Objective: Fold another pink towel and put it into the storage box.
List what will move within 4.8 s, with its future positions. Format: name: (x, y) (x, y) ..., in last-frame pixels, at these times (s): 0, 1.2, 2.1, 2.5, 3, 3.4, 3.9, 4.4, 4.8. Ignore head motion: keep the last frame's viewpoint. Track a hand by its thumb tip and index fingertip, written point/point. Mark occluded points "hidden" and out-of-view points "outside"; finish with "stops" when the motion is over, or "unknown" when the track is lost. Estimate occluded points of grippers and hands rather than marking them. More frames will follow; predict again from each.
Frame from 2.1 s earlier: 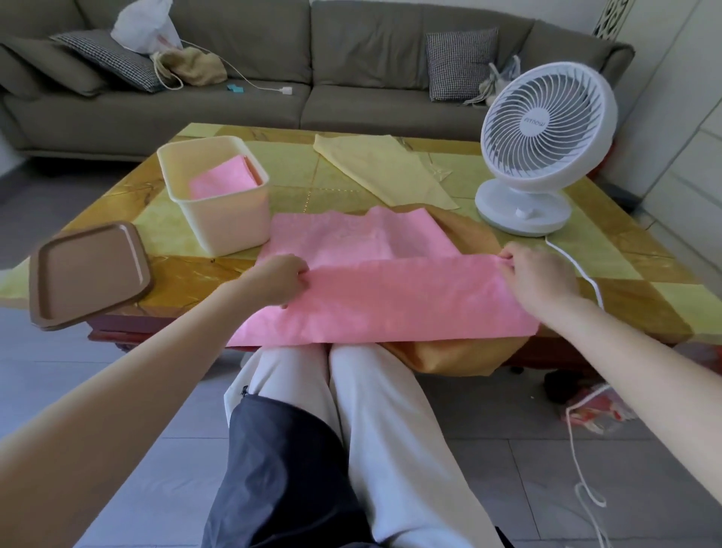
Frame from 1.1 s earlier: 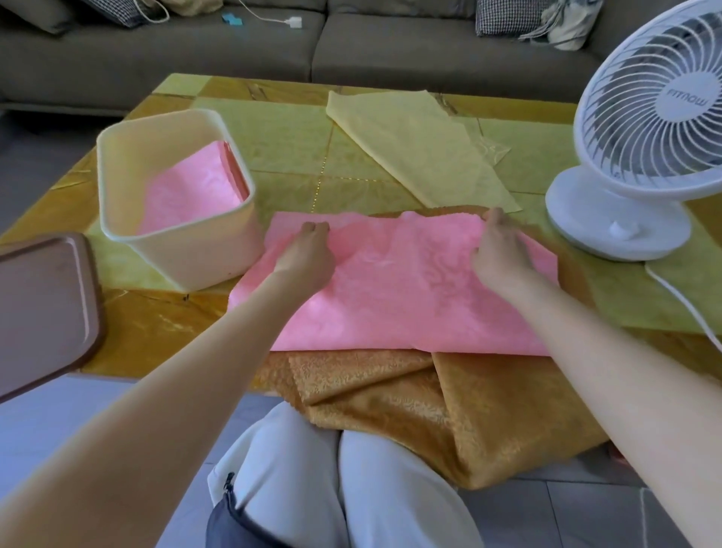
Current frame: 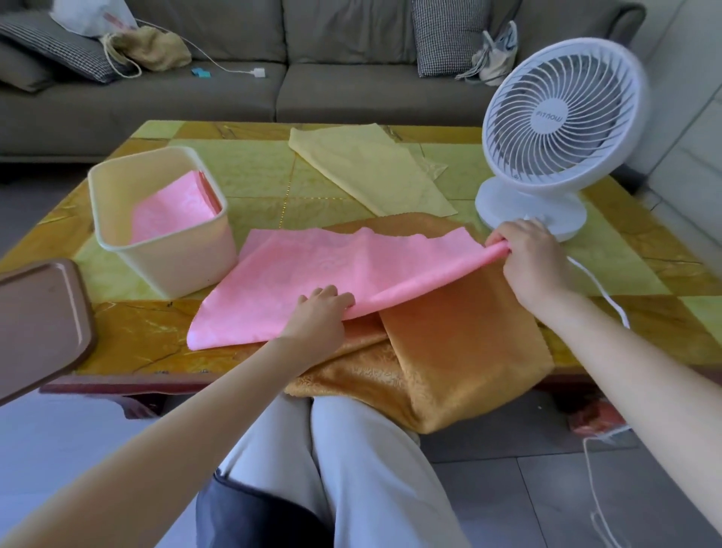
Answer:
pink towel: (344, 277) (362, 289) (396, 334) (390, 328) (386, 326) (395, 325) (396, 323) (394, 327) (395, 329)
left hand: (331, 317)/(351, 301) (405, 316)/(415, 308) (418, 296)/(418, 275) (398, 289)/(395, 261) (398, 288)/(396, 262) (432, 271)/(435, 238) (429, 249)/(425, 249) (405, 254)/(404, 246) (357, 261)/(353, 260)
right hand: (522, 253)/(493, 246) (531, 297)/(531, 289) (529, 296)/(530, 312) (472, 262)/(467, 250) (448, 278)/(471, 272) (443, 275)/(452, 267) (459, 274)/(479, 272) (481, 278)/(475, 260) (459, 269)/(467, 273)

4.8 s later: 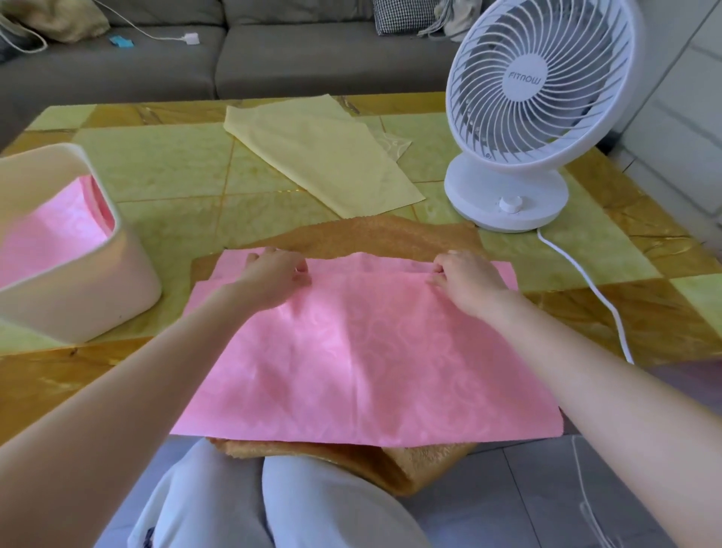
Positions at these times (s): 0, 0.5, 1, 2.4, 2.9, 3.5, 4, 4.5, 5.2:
pink towel: (359, 348) (368, 338) (360, 336) (353, 384) (361, 342) (362, 334) (355, 330) (379, 328) (343, 348)
left hand: (308, 271)/(304, 270) (318, 241)/(318, 245) (310, 251)/(317, 239) (329, 431)/(319, 439) (301, 304)/(310, 295) (317, 293)/(314, 289) (305, 298)/(307, 273) (205, 337)/(178, 324) (143, 352)/(142, 320)
right hand: (428, 272)/(438, 273) (449, 260)/(451, 259) (424, 275)/(420, 254) (441, 421)/(444, 430) (449, 297)/(443, 302) (400, 292)/(413, 299) (380, 300)/(371, 288) (315, 346)/(321, 324) (295, 374)/(285, 334)

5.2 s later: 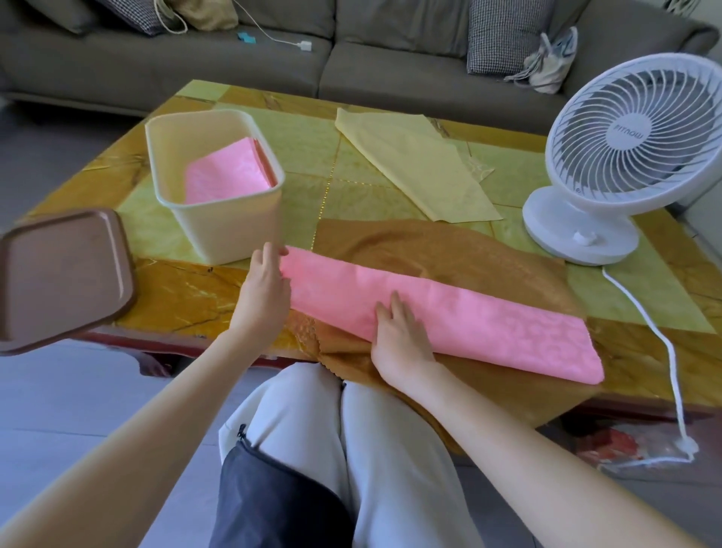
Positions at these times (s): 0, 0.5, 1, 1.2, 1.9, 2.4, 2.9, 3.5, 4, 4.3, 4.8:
pink towel: (431, 315) (426, 317) (461, 320) (457, 333) (490, 328) (492, 333) (442, 318) (444, 320) (452, 318) (458, 318) (466, 309)
left hand: (279, 277)/(283, 253) (291, 293)/(261, 305) (380, 256)/(374, 258) (431, 304)/(431, 293) (430, 319)/(428, 279) (421, 298)/(393, 290) (359, 292)/(343, 279) (422, 276)/(412, 272) (412, 273)/(408, 266) (398, 271)/(393, 245) (392, 267)/(371, 253)
right hand: (384, 328)/(378, 296) (366, 332)/(345, 304) (389, 236)/(366, 260) (428, 269)/(423, 294) (499, 337)/(506, 335) (500, 331)/(490, 341) (460, 321)/(459, 309) (490, 287)/(490, 295) (480, 279)/(474, 268) (432, 328)/(417, 304) (424, 299)/(415, 301)

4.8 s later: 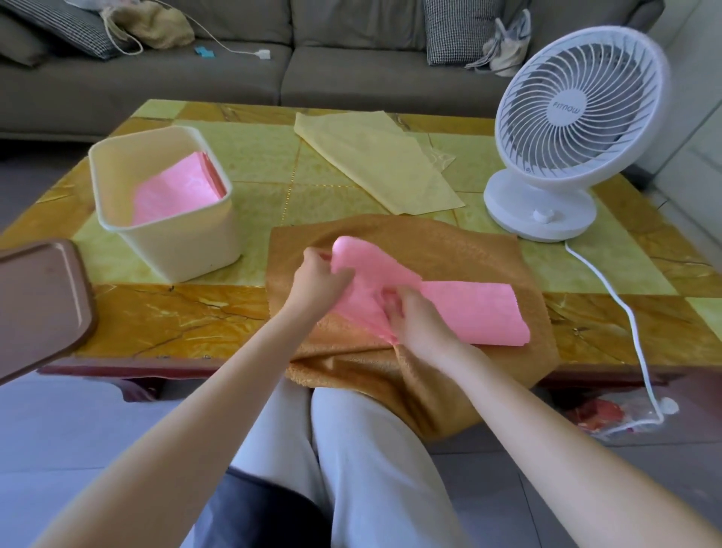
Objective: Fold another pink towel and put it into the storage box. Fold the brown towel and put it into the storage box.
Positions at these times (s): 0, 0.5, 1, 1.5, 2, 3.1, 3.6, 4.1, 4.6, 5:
pink towel: (426, 298) (484, 294) (473, 300) (461, 299) (459, 299) (172, 176) (175, 185) (173, 190) stops
brown towel: (378, 353) (378, 353) (378, 353) (378, 353) (378, 353) (378, 353) (378, 353) (378, 353) (378, 353) (387, 298)
left hand: (348, 266)/(328, 254) (494, 321)/(479, 288) (428, 323)/(448, 314) (442, 313)/(442, 296) (437, 316)/(434, 300) (134, 217)/(132, 216) (152, 214)/(153, 195) (170, 219)/(152, 230) (265, 275)/(265, 262) (308, 301)/(303, 279)
right hand: (384, 294)/(377, 297) (515, 291)/(511, 298) (519, 299)/(507, 299) (504, 276)/(509, 300) (486, 291)/(496, 298) (162, 193)/(191, 184) (186, 184)/(196, 160) (201, 191)/(209, 202) (335, 274)/(336, 261) (398, 306)/(414, 287)

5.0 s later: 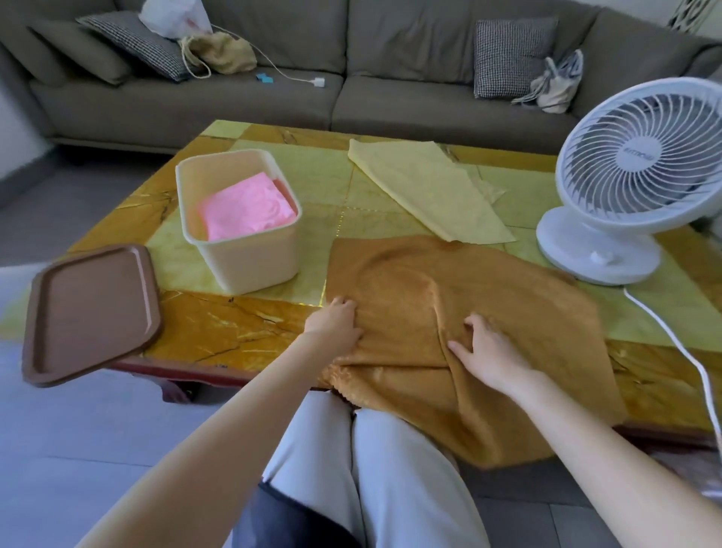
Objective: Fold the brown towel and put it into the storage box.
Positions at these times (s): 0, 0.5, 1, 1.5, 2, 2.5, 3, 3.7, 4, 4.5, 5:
brown towel: (451, 333) (477, 326) (495, 363) (504, 427) (499, 356) (510, 350) (521, 350) (486, 327) (493, 329) (498, 310) (498, 307)
left hand: (360, 324)/(355, 302) (392, 389)/(414, 365) (414, 348)/(414, 353) (403, 376)/(404, 380) (426, 296)/(439, 283) (457, 368)/(463, 343) (457, 360)/(472, 353) (441, 336)/(453, 326) (446, 316)/(450, 322) (480, 249)/(484, 254) (476, 315)/(472, 299)
right hand: (449, 339)/(465, 320) (453, 350)/(454, 338) (456, 433)/(461, 393) (520, 432)/(522, 449) (497, 363)/(514, 348) (513, 421)/(522, 392) (493, 397)/(525, 365) (487, 384)/(501, 348) (546, 357)/(542, 364) (616, 276)/(602, 262) (509, 333)/(512, 314)

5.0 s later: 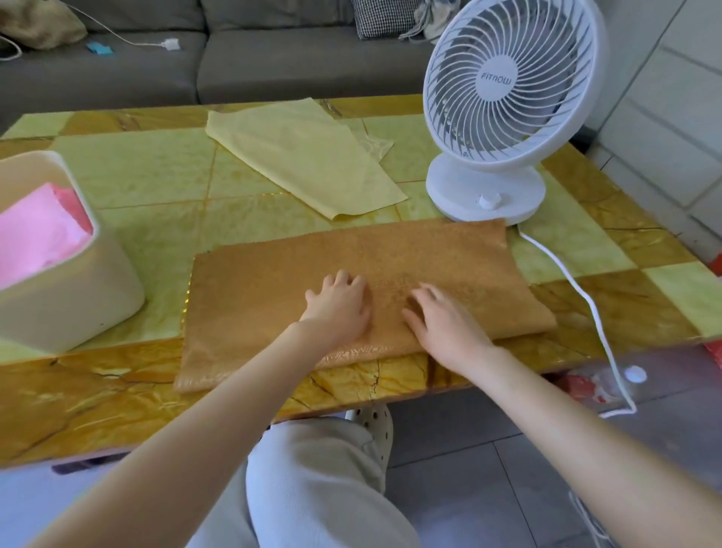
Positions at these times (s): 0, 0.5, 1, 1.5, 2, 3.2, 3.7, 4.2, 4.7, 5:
brown towel: (372, 294) (341, 334) (333, 336) (338, 340) (327, 340) (332, 337) (317, 343) (327, 361) (326, 386) (332, 346)
left hand: (368, 298)/(364, 279) (268, 319)/(266, 303) (194, 311)/(171, 315) (207, 319)/(183, 332) (172, 324)/(162, 333) (172, 340)/(184, 326) (255, 394)/(264, 389) (298, 429)/(281, 390) (250, 403)/(224, 422) (252, 322)/(250, 314)
right hand: (403, 311)/(406, 287) (375, 309)/(372, 287) (327, 278)/(336, 260) (327, 290)/(341, 265) (311, 260)/(320, 257) (280, 332)/(277, 311) (338, 431)/(316, 387) (367, 392)/(358, 379) (395, 385)/(435, 384) (389, 297)/(409, 305)

